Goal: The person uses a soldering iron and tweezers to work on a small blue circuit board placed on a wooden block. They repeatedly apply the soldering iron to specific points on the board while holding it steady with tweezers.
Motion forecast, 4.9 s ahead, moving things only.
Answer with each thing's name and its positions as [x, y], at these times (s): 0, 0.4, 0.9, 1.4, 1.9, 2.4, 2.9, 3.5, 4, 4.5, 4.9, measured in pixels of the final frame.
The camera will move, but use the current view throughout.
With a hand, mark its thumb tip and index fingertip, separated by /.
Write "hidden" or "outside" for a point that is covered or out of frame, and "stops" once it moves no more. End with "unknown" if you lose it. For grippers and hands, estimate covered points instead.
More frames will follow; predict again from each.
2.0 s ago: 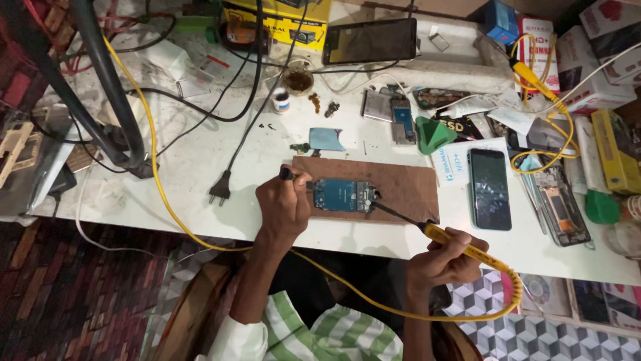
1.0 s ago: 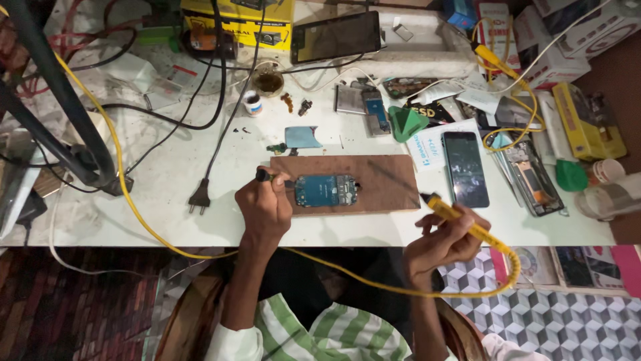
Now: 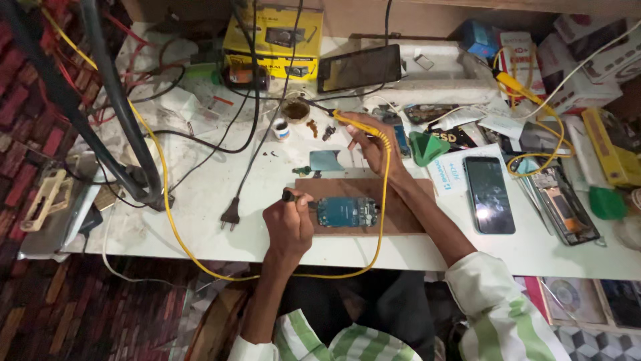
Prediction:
yellow soldering iron: [348, 119] [340, 122] [358, 125] [351, 119] [349, 122] [382, 127] [467, 230] [449, 242] [444, 245] [436, 250] [428, 248]
black and green precision screwdriver: [293, 198] [293, 200] [292, 199] [291, 201] [289, 199] [289, 199] [297, 217] [291, 204] stops
left hand: [303, 196]/[308, 200] [304, 198]/[307, 201] [302, 196]/[302, 199] [300, 195]/[301, 200] [299, 195]/[301, 199] [299, 198]/[303, 200] [308, 212]/[310, 216] [301, 199]/[304, 206] stops
right hand: [349, 127]/[341, 114] [345, 128]/[337, 119] [368, 119]/[361, 121] [359, 117]/[354, 116] [359, 118]/[352, 118] [401, 121]/[391, 128] [496, 235]/[472, 229] [483, 243]/[462, 244] [477, 244]/[458, 248] [466, 249]/[453, 254] [448, 258]/[441, 250]

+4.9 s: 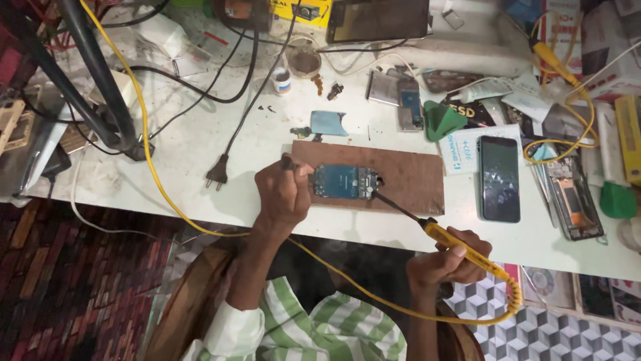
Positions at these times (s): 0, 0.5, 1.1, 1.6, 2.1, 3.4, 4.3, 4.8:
yellow soldering iron: [440, 235] [445, 230] [449, 227] [450, 227] [454, 231] [463, 230] [457, 226] [456, 234]
right hand: [463, 249]/[453, 237] [477, 240]/[461, 233] [480, 229]/[457, 232] [482, 232]/[463, 228] [489, 234]/[466, 232] [506, 238]/[483, 233] [497, 231]/[477, 228] [493, 243]/[475, 238]

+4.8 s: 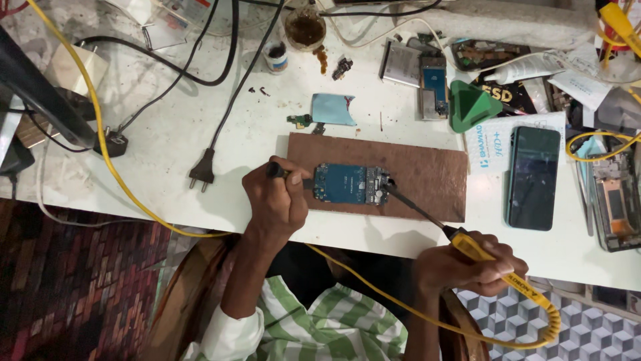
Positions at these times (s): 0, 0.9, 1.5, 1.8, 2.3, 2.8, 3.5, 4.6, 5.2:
right hand: [510, 264]/[489, 251] [509, 253]/[487, 242] [520, 255]/[492, 243] [512, 253]/[489, 247] [511, 255]/[489, 250] [509, 254]/[491, 247] [509, 256]/[486, 249] [505, 255]/[480, 249] [507, 250]/[479, 245]

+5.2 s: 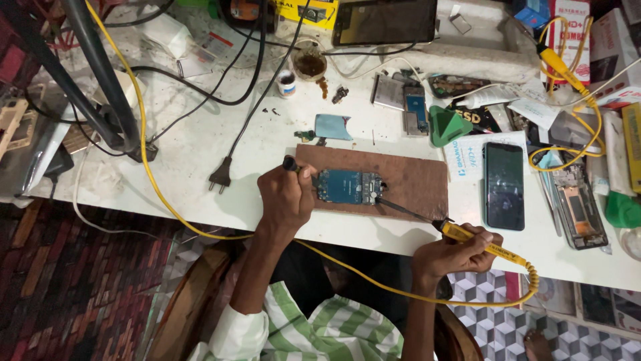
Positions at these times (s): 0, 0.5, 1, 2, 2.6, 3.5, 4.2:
yellow soldering iron: [457, 232] [457, 232] [461, 235] [454, 235] [451, 237] [458, 237] [405, 111]
right hand: [493, 238]/[470, 239] [493, 241]/[469, 239] [501, 247]/[475, 240] [493, 243]/[468, 242] [489, 244]/[465, 243] [498, 246]/[471, 239] [417, 120]/[409, 104]

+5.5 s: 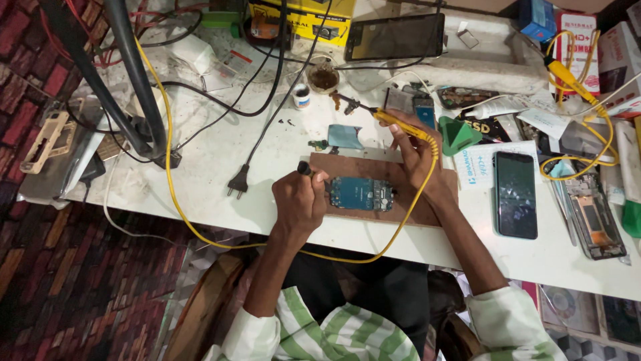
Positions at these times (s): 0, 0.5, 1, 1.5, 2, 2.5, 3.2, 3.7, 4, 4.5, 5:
yellow soldering iron: [389, 118] [388, 120] [391, 120] [392, 119] [457, 128] [483, 237] [468, 238] [463, 247] [437, 256] [432, 233] [441, 235]
black and green precision screwdriver: [309, 171] [308, 170] [309, 171] [308, 173] [310, 172] [307, 172] [308, 168] [309, 169] [307, 171] [308, 170] [318, 203]
left hand: [321, 173]/[321, 179] [320, 173]/[321, 176] [320, 173]/[318, 183] [320, 174]/[318, 184] [324, 177]/[322, 181] [319, 173]/[317, 184] [318, 169]/[320, 172] [323, 171]/[319, 180] [321, 173]/[318, 180] [320, 173]/[320, 176] [323, 191]/[326, 184]
right hand: [394, 127]/[387, 111] [396, 124]/[387, 113] [398, 126]/[390, 114] [402, 125]/[393, 114] [484, 139]/[467, 130] [518, 244]/[489, 237] [505, 245]/[478, 242] [499, 253]/[481, 253] [457, 259]/[453, 260] [452, 230]/[441, 235] [467, 234]/[450, 238]

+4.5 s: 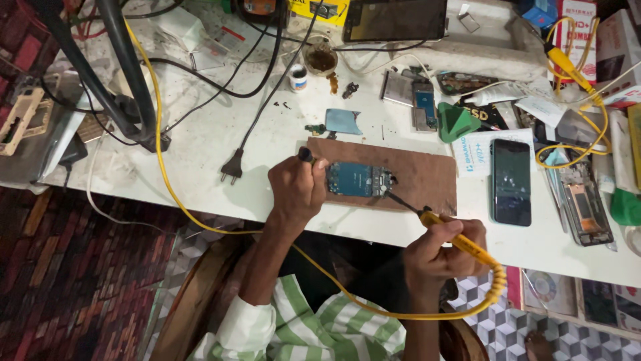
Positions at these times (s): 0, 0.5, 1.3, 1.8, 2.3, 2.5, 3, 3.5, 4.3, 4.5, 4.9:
yellow soldering iron: [435, 223] [443, 225] [449, 232] [452, 239] [447, 239] [445, 238] [437, 240] [435, 239] [429, 240] [440, 241] [441, 242]
black and green precision screwdriver: [309, 157] [321, 192] [326, 180] [338, 181] [337, 184] [331, 181] stops
left hand: [321, 160]/[321, 163] [325, 180]/[327, 172] [302, 190]/[347, 183] [302, 201]/[343, 180] [314, 202]/[329, 167] [318, 200]/[313, 162] [334, 212]/[308, 165] [351, 253]/[340, 209] [404, 332]/[396, 284] [350, 237]/[336, 207] [321, 200]/[305, 192]
right hand: [456, 221]/[443, 225] [471, 224]/[453, 229] [473, 234]/[463, 243] [478, 239]/[464, 245] [469, 240]/[457, 244] [467, 240]/[457, 247] [451, 238]/[446, 245] [451, 238]/[447, 246] [439, 231]/[434, 242] [462, 241]/[456, 245] [462, 240]/[455, 245]

